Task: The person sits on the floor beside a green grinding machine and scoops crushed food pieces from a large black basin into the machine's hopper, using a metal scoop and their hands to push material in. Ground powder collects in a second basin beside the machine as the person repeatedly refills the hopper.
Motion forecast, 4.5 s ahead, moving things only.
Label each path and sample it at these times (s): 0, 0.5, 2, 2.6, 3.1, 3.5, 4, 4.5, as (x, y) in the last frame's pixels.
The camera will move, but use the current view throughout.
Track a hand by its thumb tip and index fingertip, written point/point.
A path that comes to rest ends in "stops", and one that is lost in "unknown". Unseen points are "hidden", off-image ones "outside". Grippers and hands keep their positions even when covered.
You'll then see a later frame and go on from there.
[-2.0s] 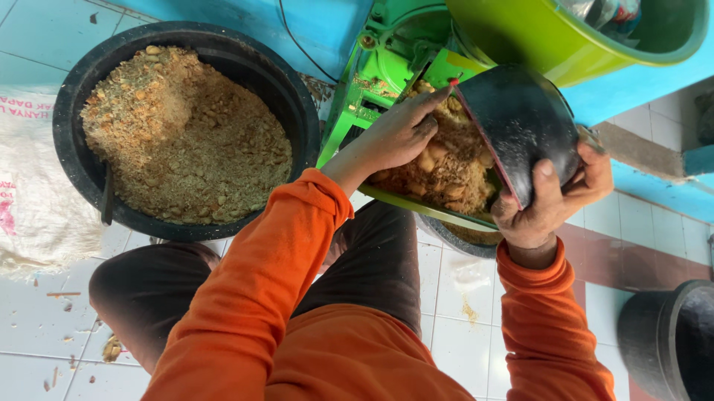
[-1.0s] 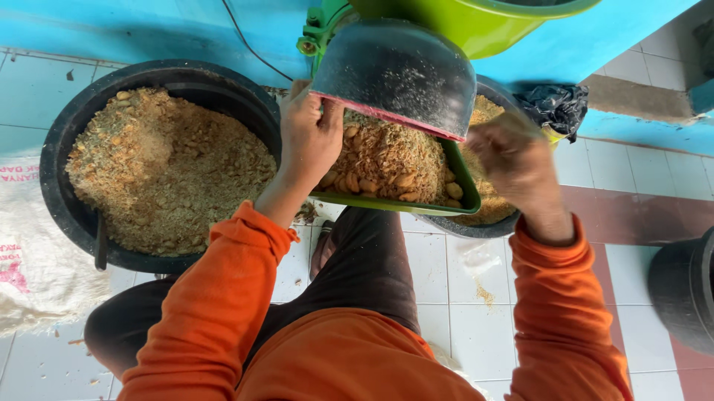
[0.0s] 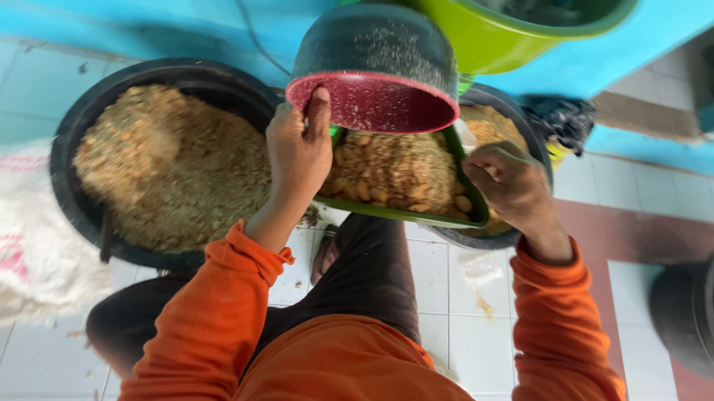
dark scoop bowl with red interior: (375, 72) (185, 139) (232, 134) stops
left hand: (325, 91)/(320, 108) (164, 174)/(178, 182) (379, 142)/(375, 110) (343, 154)/(345, 139) (347, 158)/(342, 144) (354, 176)/(353, 163) (340, 199)/(340, 178) (162, 224)/(142, 215)
right hand: (469, 170)/(470, 165) (462, 191)/(456, 187) (403, 147)/(399, 128) (386, 163)/(389, 121) (385, 170)/(382, 132) (391, 187)/(384, 141) (401, 200)/(398, 179) (479, 169)/(476, 162)

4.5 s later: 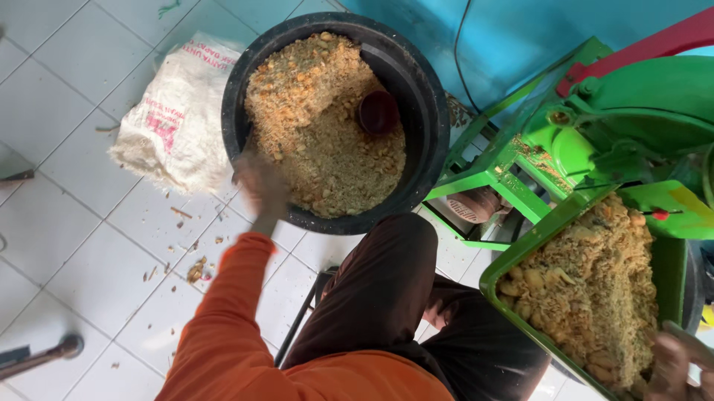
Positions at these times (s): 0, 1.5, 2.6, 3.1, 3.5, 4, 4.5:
long metal scraper: (249, 150) outside outside outside outside outside outside
left hand: (294, 175)/(283, 159) outside (562, 212)/(560, 205) (566, 217)/(565, 212) (578, 220)/(575, 213) (568, 219)/(567, 212) (561, 214)/(567, 211)
right hand: (665, 341)/(661, 326) outside outside outside outside outside outside

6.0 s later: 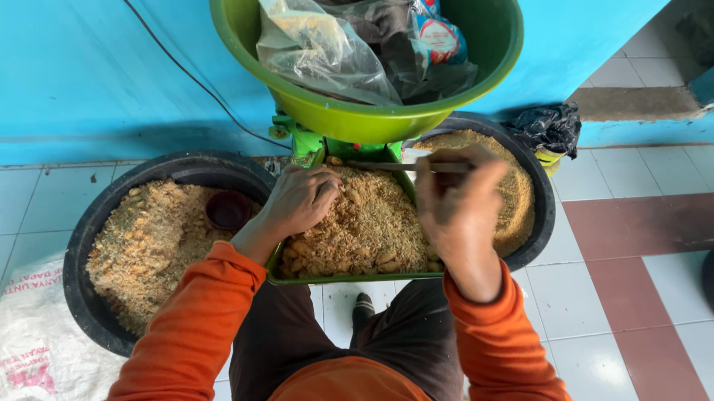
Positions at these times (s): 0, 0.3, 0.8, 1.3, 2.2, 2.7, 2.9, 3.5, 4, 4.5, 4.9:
long metal scraper: (407, 167) (405, 167) (396, 165) (389, 173) (397, 180) (389, 180) (386, 182) (384, 184) (421, 190) (399, 188) (427, 196)
left hand: (334, 191)/(330, 191) (334, 190)/(332, 189) (335, 186)/(333, 185) (333, 188)/(332, 185) (329, 183)/(323, 188) (319, 146)/(300, 161) (323, 165)/(309, 176) (322, 223)/(319, 188) (320, 222)/(319, 192) (322, 224)/(323, 198) (326, 226)/(327, 199)
right hand: (418, 160)/(458, 152) (419, 165)/(461, 156) (415, 159)/(456, 145) (407, 168)/(444, 167) (411, 180)/(447, 177) (395, 185)/(425, 181) (394, 183)/(428, 180) (389, 198)/(409, 184) (448, 195)/(488, 201) (415, 202)/(443, 198) (456, 200)/(493, 204)

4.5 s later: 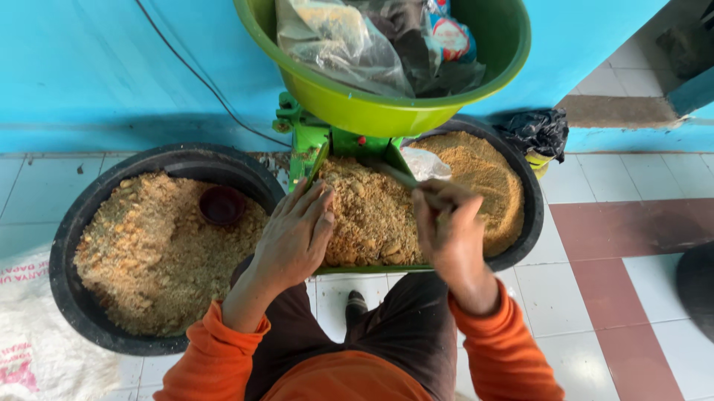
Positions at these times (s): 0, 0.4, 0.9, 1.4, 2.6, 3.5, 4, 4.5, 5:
long metal scraper: (407, 182) (435, 189) (431, 194) (429, 196) (413, 188) (401, 190) (400, 194) (410, 202) (411, 207)
left hand: (327, 217)/(327, 191) (330, 218)/(331, 192) (358, 180)/(357, 183) (357, 193)/(359, 189) (351, 237)/(331, 198) stops
right hand: (423, 195)/(451, 191) (464, 194)/(502, 197) (443, 196)/(478, 195) (443, 200)/(478, 201) (427, 199)/(454, 197) (414, 219)/(434, 218) (419, 226)/(434, 221) (434, 234)/(450, 231) (433, 232)/(446, 230)

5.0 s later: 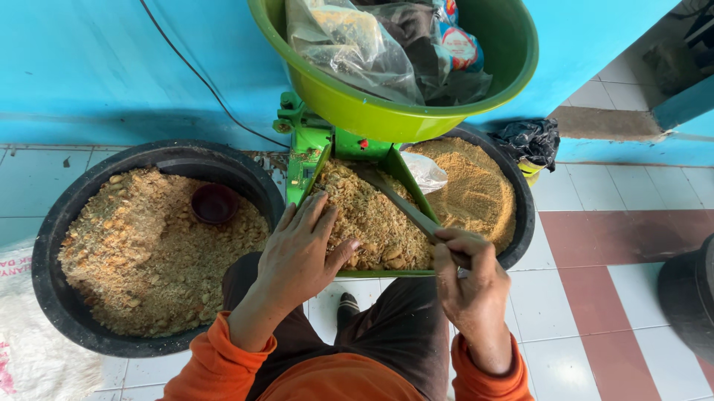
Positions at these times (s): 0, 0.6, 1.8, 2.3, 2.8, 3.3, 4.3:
long metal scraper: (415, 215) (445, 216) (431, 214) (447, 216) (433, 208) (398, 204) (422, 207)
right hand: (437, 240)/(450, 239) (482, 243)/(506, 242) (462, 238)/(484, 233) (486, 235)/(517, 235) (461, 220)/(487, 217) (411, 243)/(423, 240) (449, 227)/(462, 223)

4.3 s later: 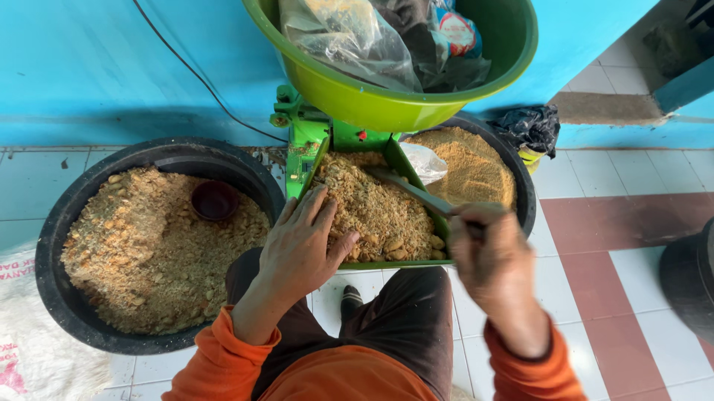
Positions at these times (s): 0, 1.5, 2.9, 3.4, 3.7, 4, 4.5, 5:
long metal scraper: (424, 197) (392, 195) (407, 198) (426, 195) (411, 199) (392, 191) (437, 210) (411, 201)
right hand: (451, 216)/(465, 212) (406, 231)/(413, 224) (425, 227)/(429, 220) (459, 211)/(470, 200) (439, 230)/(444, 223) (399, 224)/(404, 213) (477, 243)/(487, 234) (435, 235)/(446, 231)

